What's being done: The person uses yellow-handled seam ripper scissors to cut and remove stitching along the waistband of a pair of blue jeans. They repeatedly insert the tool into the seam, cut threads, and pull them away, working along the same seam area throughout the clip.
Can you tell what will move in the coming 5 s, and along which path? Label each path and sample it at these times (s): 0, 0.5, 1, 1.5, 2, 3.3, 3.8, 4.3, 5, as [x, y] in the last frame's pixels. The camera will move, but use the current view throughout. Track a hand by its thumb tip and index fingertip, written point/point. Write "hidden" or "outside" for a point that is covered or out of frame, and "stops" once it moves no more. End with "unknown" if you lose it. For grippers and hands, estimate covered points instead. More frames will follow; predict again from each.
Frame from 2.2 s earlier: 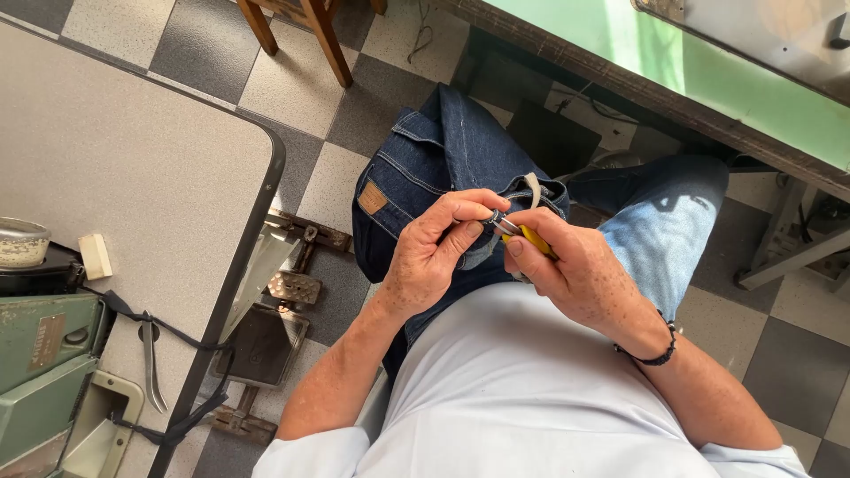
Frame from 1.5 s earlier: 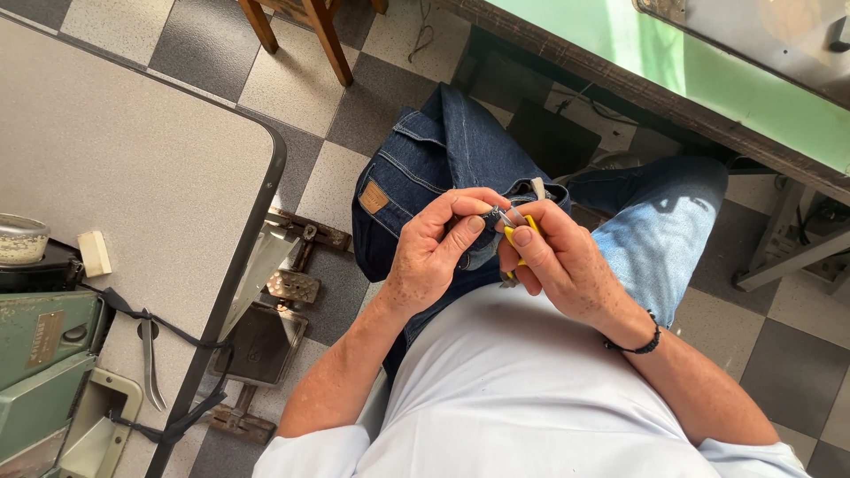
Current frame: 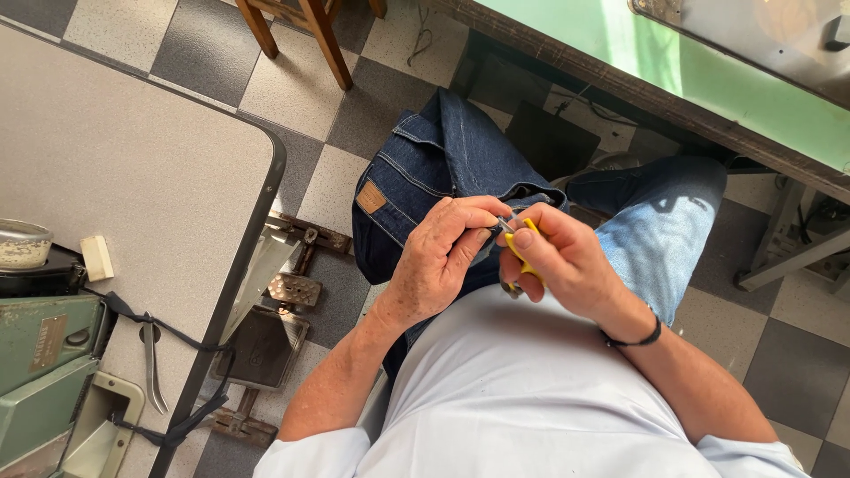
yellow-handled thread snips: [519, 242] [522, 238] [526, 242] [518, 237] [524, 236] [535, 251] [528, 237] [532, 237] [536, 236]
left hand: [488, 230]/[500, 225] [477, 221]/[488, 219] [480, 225]/[496, 218] [478, 221]/[494, 214] [478, 221]/[494, 214] [491, 223]/[506, 218] [482, 217]/[495, 212] [485, 220]/[497, 215] [478, 215]/[495, 213]
right hand: [520, 236]/[505, 245] [523, 241]/[505, 237] [517, 250]/[503, 232] [521, 237]/[499, 231] [515, 239]/[497, 227] [546, 234]/[515, 243] [523, 240]/[508, 231] [522, 239]/[510, 226] [526, 235]/[516, 222]

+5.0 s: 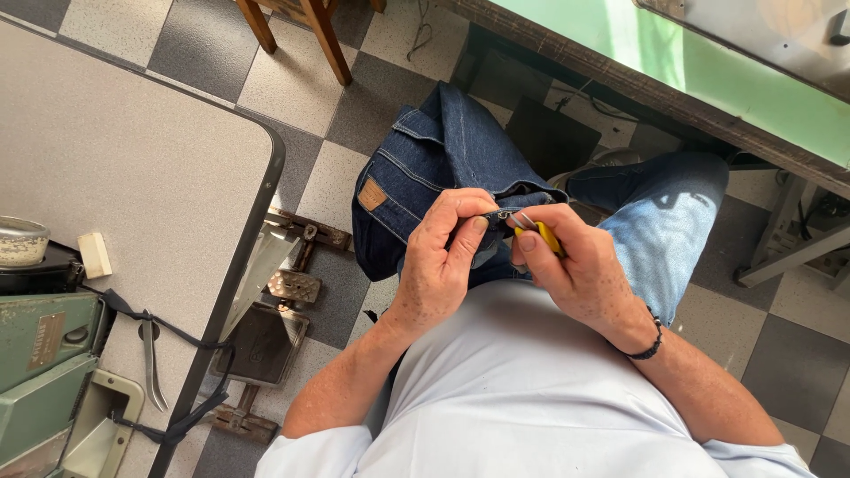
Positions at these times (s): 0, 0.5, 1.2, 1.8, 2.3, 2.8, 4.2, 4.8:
yellow-handled thread snips: [537, 234] [532, 237] [535, 245] [569, 225] [563, 204] [561, 178] [546, 249] [572, 217]
left hand: [478, 213]/[495, 211] [482, 216]/[498, 211] [488, 217]/[503, 212] [478, 212]/[492, 210] [462, 214]/[474, 214] [497, 241]/[492, 223] [500, 223]/[511, 210] [500, 222]/[522, 209]
right hand: [527, 232]/[516, 219] [521, 239]/[513, 222] [537, 230]/[512, 230] [527, 217]/[553, 183] [518, 229]/[540, 152] [529, 190]/[528, 169] [515, 227]/[519, 214] [527, 207]/[529, 202]

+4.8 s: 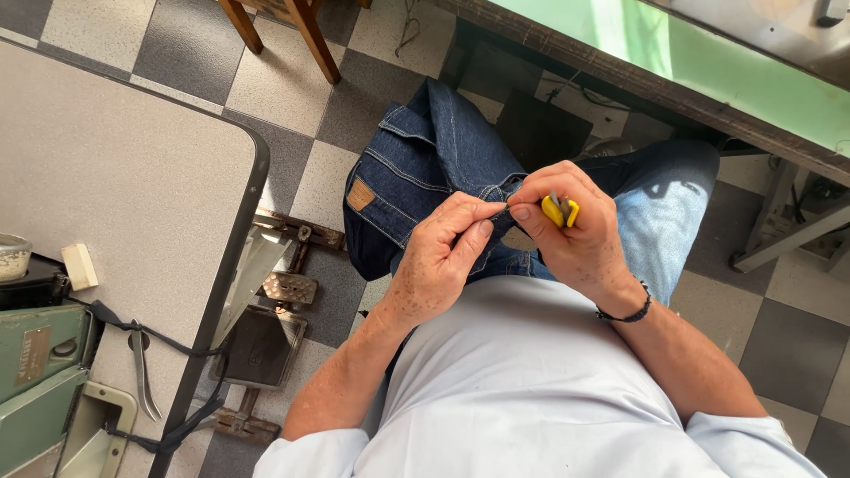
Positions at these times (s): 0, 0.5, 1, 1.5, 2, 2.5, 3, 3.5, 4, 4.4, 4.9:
yellow-handled thread snips: [559, 211] [557, 199] [573, 207] [535, 226] [532, 228] [529, 243] [539, 237] [535, 231] [534, 225] [536, 227] [540, 242]
left hand: [487, 219]/[508, 205] [496, 218]/[504, 206] [489, 210]/[496, 200] [495, 214]/[502, 200] [493, 215]/[503, 203] [500, 232]/[502, 232] [500, 225]/[507, 219] [500, 221]/[506, 213] [504, 224]/[507, 217] stops
right hand: [514, 202]/[516, 197] [518, 197]/[515, 191] [574, 203]/[570, 183] [525, 231]/[513, 210] [525, 234]/[511, 218] [529, 239]/[513, 242] [514, 247]/[521, 211] [519, 237]/[518, 200] [516, 231]/[521, 201] [516, 234]/[521, 199] [552, 227]/[520, 212]

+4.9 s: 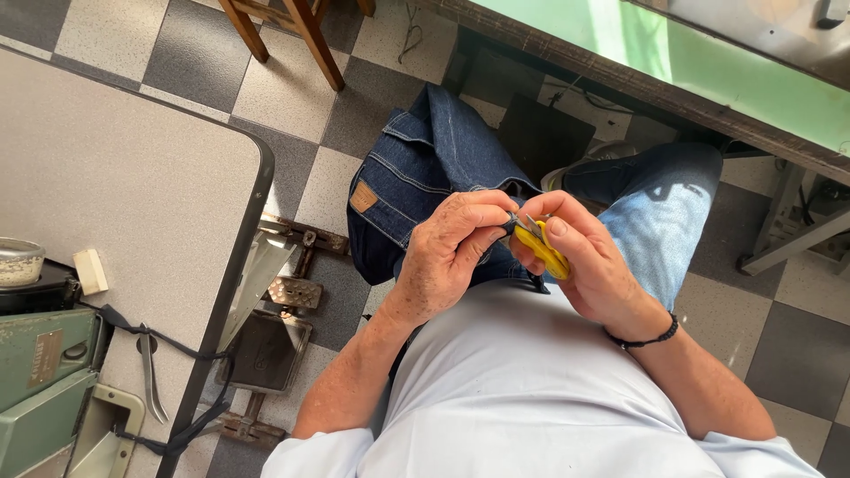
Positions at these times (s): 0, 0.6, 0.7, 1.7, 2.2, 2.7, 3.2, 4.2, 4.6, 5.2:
yellow-handled thread snips: [539, 246] [537, 229] [538, 229] [572, 234] [575, 223] [570, 231] [613, 212] [537, 236] [537, 235] [543, 231]
right hand: [551, 231]/[520, 215] [519, 236]/[522, 206] [520, 235]/[524, 207] [524, 223]/[524, 212] [523, 221]/[530, 197] [535, 216]/[536, 216] [570, 202]/[567, 217] [529, 242]/[519, 223] [527, 240]/[519, 226] [540, 237]/[523, 223]

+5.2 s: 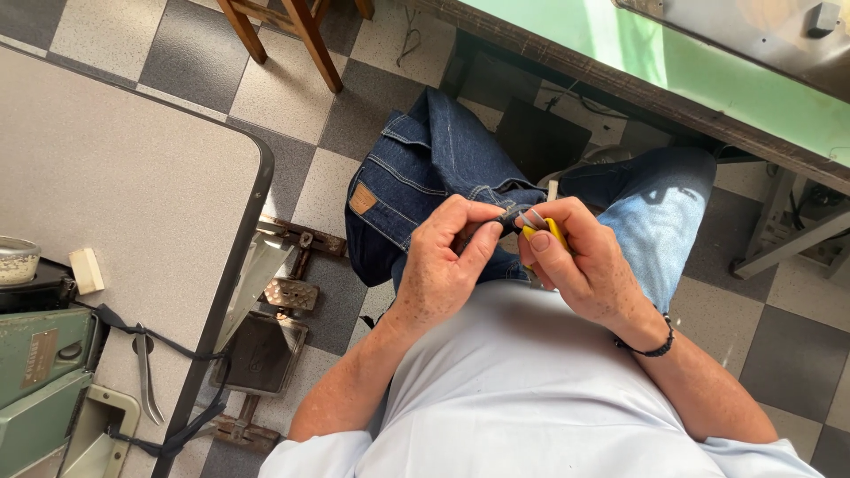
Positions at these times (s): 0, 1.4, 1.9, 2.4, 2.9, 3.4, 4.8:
yellow-handled thread snips: [542, 232] [577, 219] [572, 230] [583, 224] [605, 233] [562, 225] [587, 167]
left hand: [497, 223]/[504, 213] [499, 226]/[509, 218] [510, 232]/[519, 229] [506, 229]/[515, 230] [504, 226]/[508, 222] [484, 257]/[471, 251] [470, 218]/[480, 205]
right hand: [538, 238]/[521, 225] [535, 218]/[553, 179] [531, 231]/[538, 189] [545, 214]/[569, 193] [573, 224]/[569, 214] [548, 220]/[539, 204] [545, 176]/[545, 147]

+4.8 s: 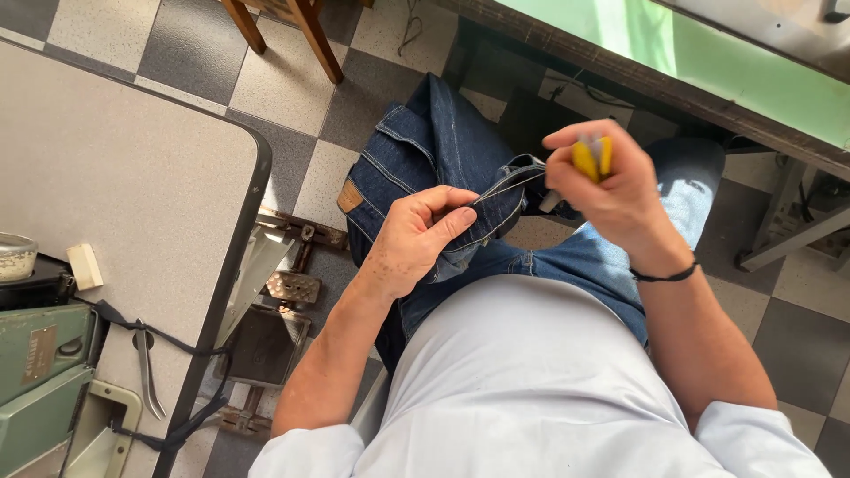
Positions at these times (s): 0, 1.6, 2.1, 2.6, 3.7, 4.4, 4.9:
yellow-handled thread snips: [591, 158] hidden hidden outside [531, 184] [560, 201] [549, 177]
left hand: [470, 212]/[481, 199] [478, 200]/[488, 204] [460, 236]/[494, 192] [505, 202]/[517, 203] [486, 188]/[496, 176] [492, 187]/[502, 174] [486, 222]/[491, 191]

